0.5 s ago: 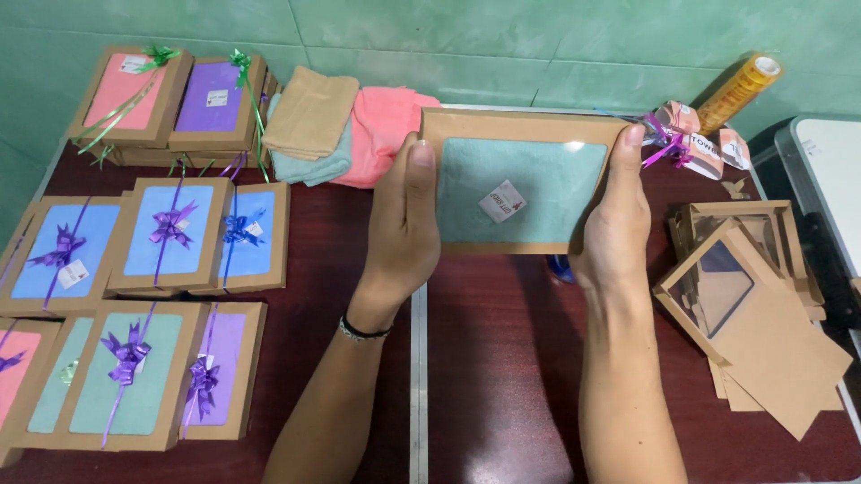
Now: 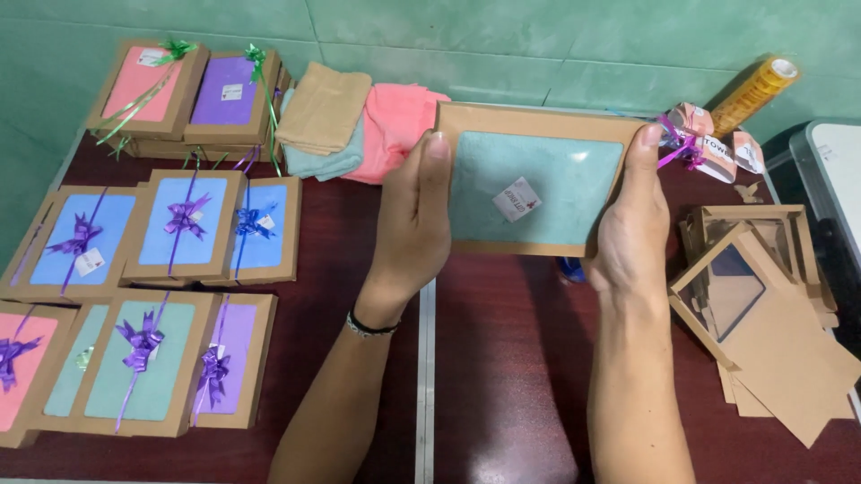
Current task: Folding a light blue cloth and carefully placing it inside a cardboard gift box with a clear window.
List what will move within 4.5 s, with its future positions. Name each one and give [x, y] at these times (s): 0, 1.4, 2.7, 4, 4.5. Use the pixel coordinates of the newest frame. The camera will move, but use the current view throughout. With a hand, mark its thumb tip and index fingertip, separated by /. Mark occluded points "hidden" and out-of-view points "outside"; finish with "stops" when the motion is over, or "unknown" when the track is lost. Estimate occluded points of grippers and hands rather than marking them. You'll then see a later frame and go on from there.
cardboard window gift box with light blue cloth inside: [533, 180] [532, 181] [528, 182] [398, 155] [410, 279]
light green pull ribbon: hidden hidden hidden [491, 193] [474, 207]
left hand: [429, 153]/[466, 175] [439, 140]/[441, 184] [444, 137]/[457, 108] [327, 131]/[341, 141] [425, 203]/[385, 235]
right hand: [654, 130]/[598, 122] [654, 131]/[598, 110] [649, 124]/[588, 133] [506, 202]/[508, 175] [505, 197]/[503, 191]

